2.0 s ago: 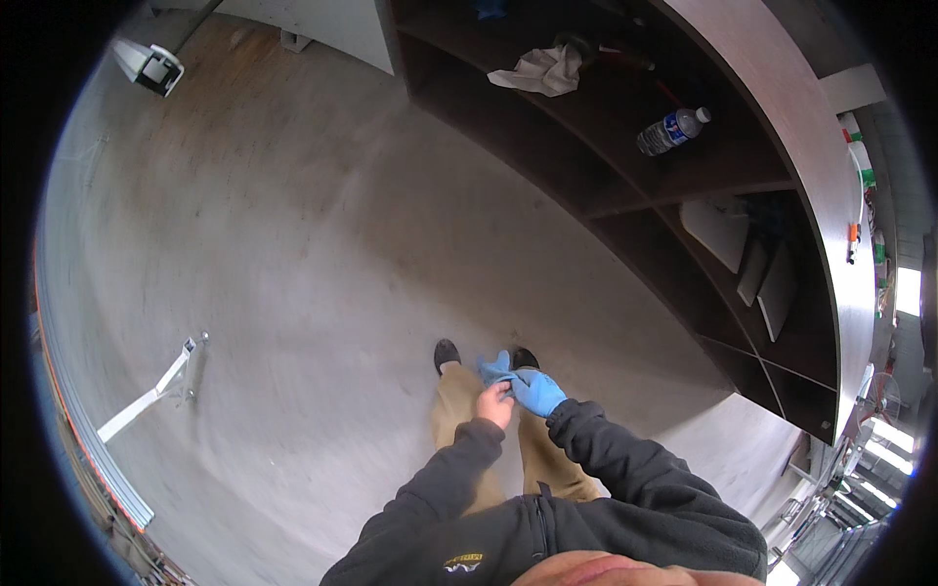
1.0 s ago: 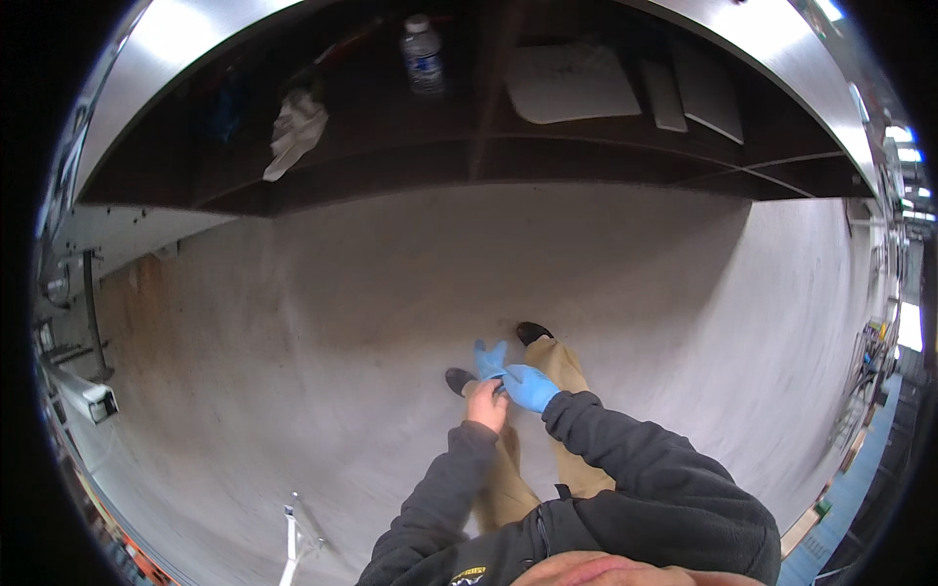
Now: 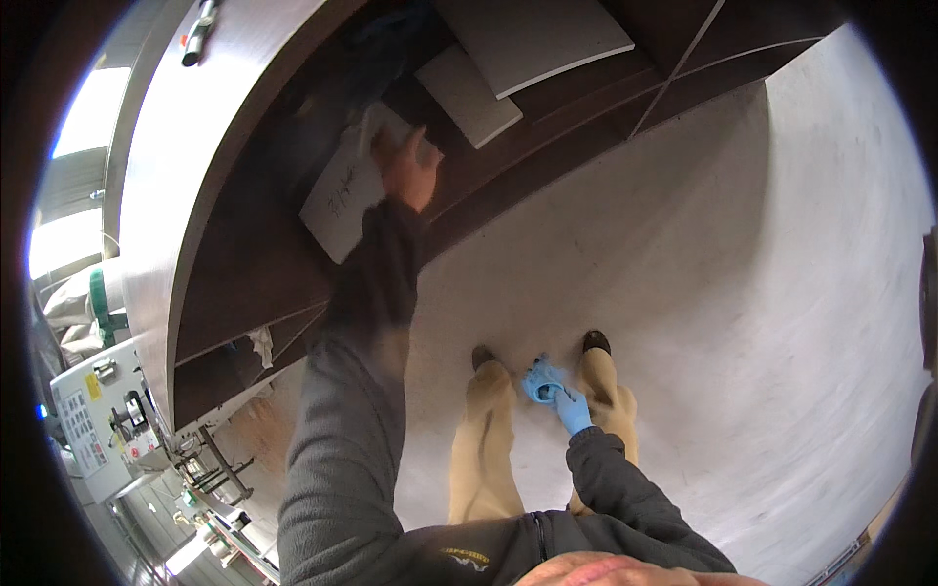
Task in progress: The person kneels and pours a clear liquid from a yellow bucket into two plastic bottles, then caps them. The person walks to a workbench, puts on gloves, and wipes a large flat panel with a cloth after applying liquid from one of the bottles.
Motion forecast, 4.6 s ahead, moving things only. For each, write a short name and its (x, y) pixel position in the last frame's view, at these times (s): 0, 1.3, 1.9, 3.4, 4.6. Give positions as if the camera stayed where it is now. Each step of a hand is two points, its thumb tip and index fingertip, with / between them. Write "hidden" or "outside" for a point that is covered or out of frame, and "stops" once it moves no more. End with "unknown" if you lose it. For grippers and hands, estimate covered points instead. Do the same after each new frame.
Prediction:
blue work glove with dark worn palm: (539, 381) (610, 321) (856, 373) hidden hidden
left hand: (433, 151)/(420, 129) (485, 319)/(476, 319) unknown
right hand: (555, 388)/(548, 389) (624, 365)/(609, 352) (867, 400)/(858, 371) unknown

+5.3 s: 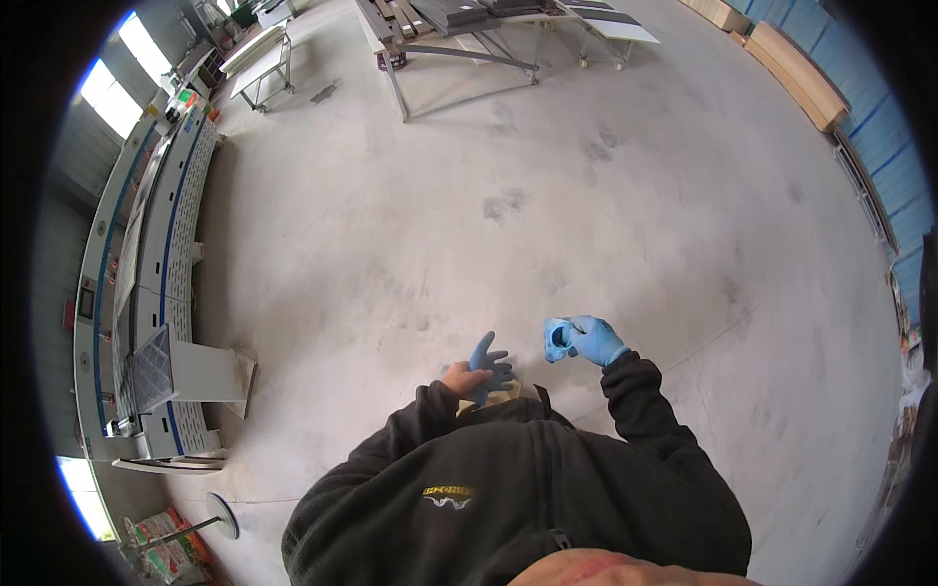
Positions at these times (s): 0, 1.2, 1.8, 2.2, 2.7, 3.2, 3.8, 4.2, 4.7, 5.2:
blue work glove with dark worn palm: (557, 338) (591, 89) (618, 54) (629, 39) (583, 12) outside outside outside outside outside
blue work glove with clean grey-blue palm: (487, 369) (567, 29) outside outside outside outside outside outside outside outside
left hand: (490, 372)/(489, 372) (563, 29)/(565, 31) outside outside outside outside outside outside outside outside
right hand: (570, 330)/(563, 332) (610, 79)/(606, 81) (637, 40)/(639, 42) (633, 30)/(631, 32) (591, 5)/(589, 7) outside outside outside outside outside

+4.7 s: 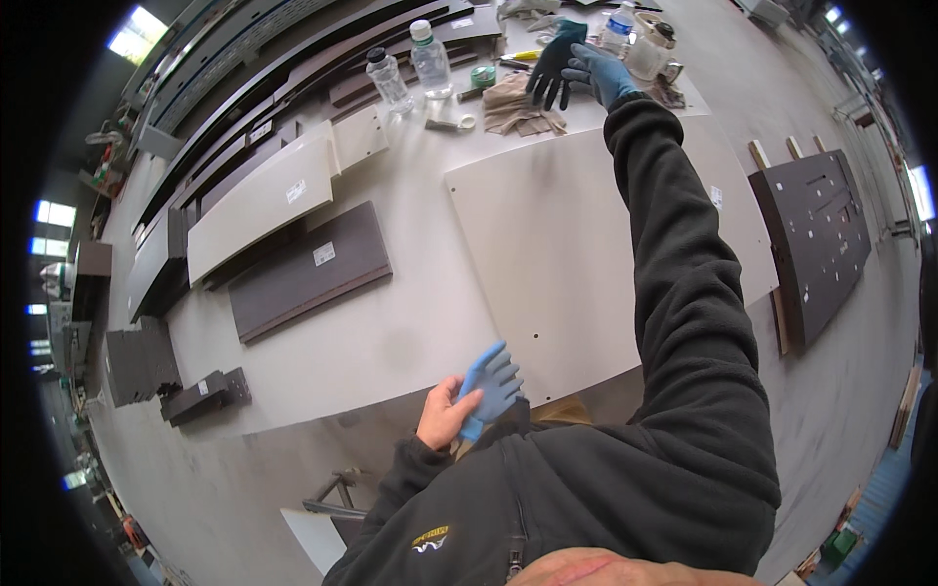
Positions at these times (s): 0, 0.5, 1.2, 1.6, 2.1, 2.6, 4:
blue work glove with clean grey-blue palm: (490, 387) (415, 326) (411, 366) (399, 370) (396, 378) (394, 389) hidden
left hand: (477, 391)/(474, 382) (403, 332)/(411, 319) (410, 380)/(407, 363) (400, 394)/(395, 379) (415, 398)/(422, 399) (378, 389)/(398, 377) (395, 335)/(379, 309)
right hand: (570, 52)/(565, 51) (423, 356)/(417, 340) (417, 378)/(407, 374) (421, 375)/(423, 373) (418, 392)/(417, 388) (410, 425)/(406, 421) (413, 434)/(409, 425)

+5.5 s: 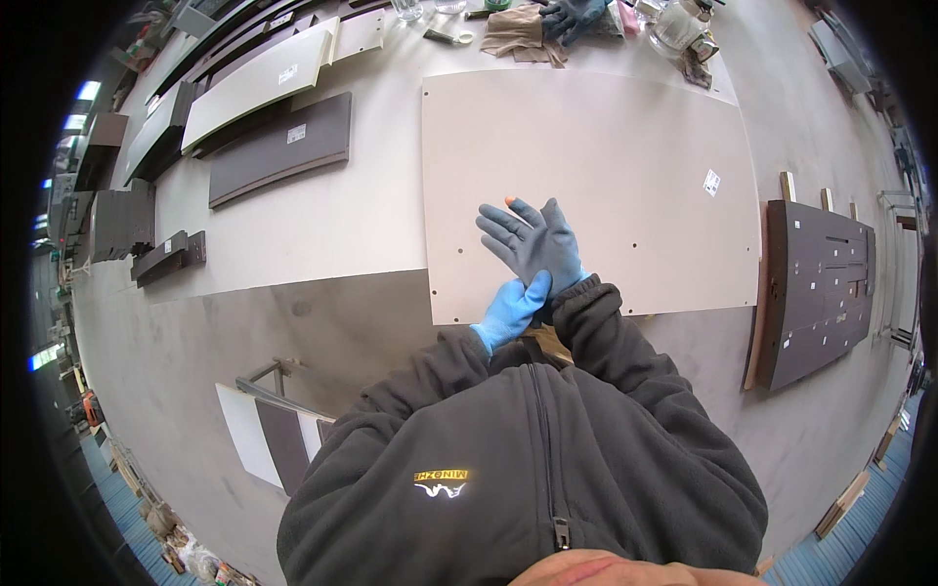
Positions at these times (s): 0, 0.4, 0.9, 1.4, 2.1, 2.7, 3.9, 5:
blue work glove with dark worn palm: (573, 16) (573, 16) (573, 16) (578, 8) outside (594, 4) stops
large beige cloth: (517, 32) (517, 32) (517, 32) (517, 32) (517, 32) (510, 24) (371, 301) (220, 366)
left hand: (548, 271)/(549, 291) (435, 291)/(415, 291) (422, 293)/(428, 298) (413, 294)/(420, 299) (408, 294)/(417, 302) (411, 294)/(419, 300) (381, 347)/(381, 329) (338, 421)/(344, 410)
right hand: (559, 193)/(504, 200) (683, 220)/(686, 216) (712, 199)/(728, 194) (570, 29)/(577, 29) outside (526, 6)/(521, 6) (358, 259)/(345, 249) (207, 352)/(192, 361)

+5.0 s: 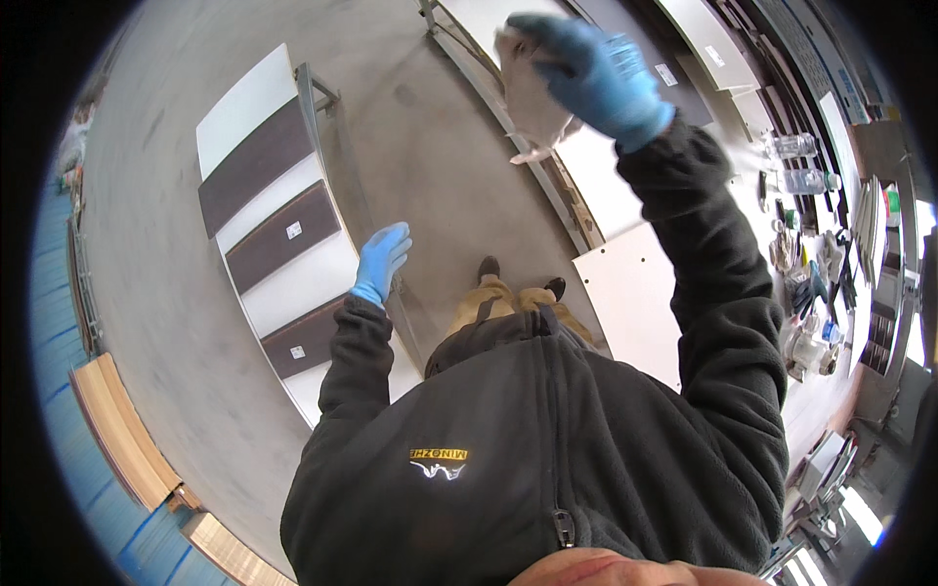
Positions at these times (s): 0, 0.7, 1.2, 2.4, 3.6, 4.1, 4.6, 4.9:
large beige cloth: (531, 91) (419, 103) (561, 159) (704, 279) (712, 279) (710, 278) (702, 280) (702, 280)
left hand: (396, 231)/(403, 225) (372, 243)/(376, 235) (496, 185)/(494, 163) (725, 247)/(690, 255) (699, 275)/(709, 264) (633, 265)/(637, 235) (481, 315)/(471, 300) (488, 317)/(479, 306)
right hand: (541, 65)/(515, 36) (434, 76)/(388, 55) (611, 123)/(606, 98) (721, 267)/(707, 267) (714, 288)/(721, 285) (692, 286)/(708, 271) (499, 296)/(502, 285) (540, 290)/(547, 287)

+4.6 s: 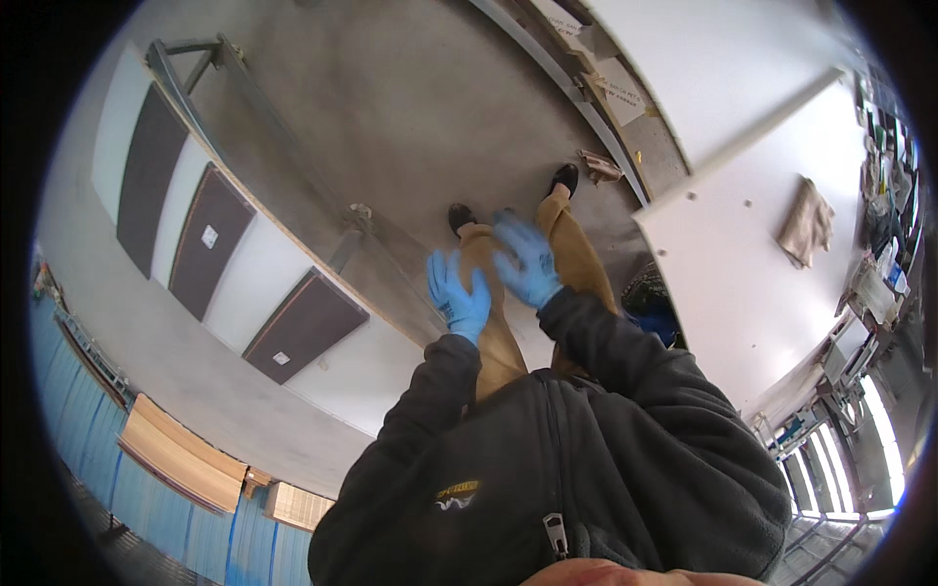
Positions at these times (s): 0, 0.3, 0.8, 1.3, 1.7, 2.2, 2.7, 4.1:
large beige cloth: (805, 221) (805, 221) (805, 221) (805, 221) (805, 221) (805, 221) (805, 221) (840, 228)
small beige rag: (598, 166) (598, 166) (598, 166) (597, 164) (584, 162) (423, 164) (854, 260) (911, 214)
left hand: (480, 271)/(459, 253) (490, 255)/(475, 241) (513, 251)/(508, 230) (510, 249)/(507, 232) (511, 250)/(507, 236) (492, 260)/(485, 251) (485, 257)/(477, 240) (871, 119)/(862, 77)
right hand: (501, 254)/(502, 232) (553, 193)/(561, 186) (601, 196)/(603, 180) (604, 196)/(604, 182) (588, 184)/(595, 169) (433, 205)/(426, 171) (819, 324)/(861, 279) (820, 226)/(838, 221)

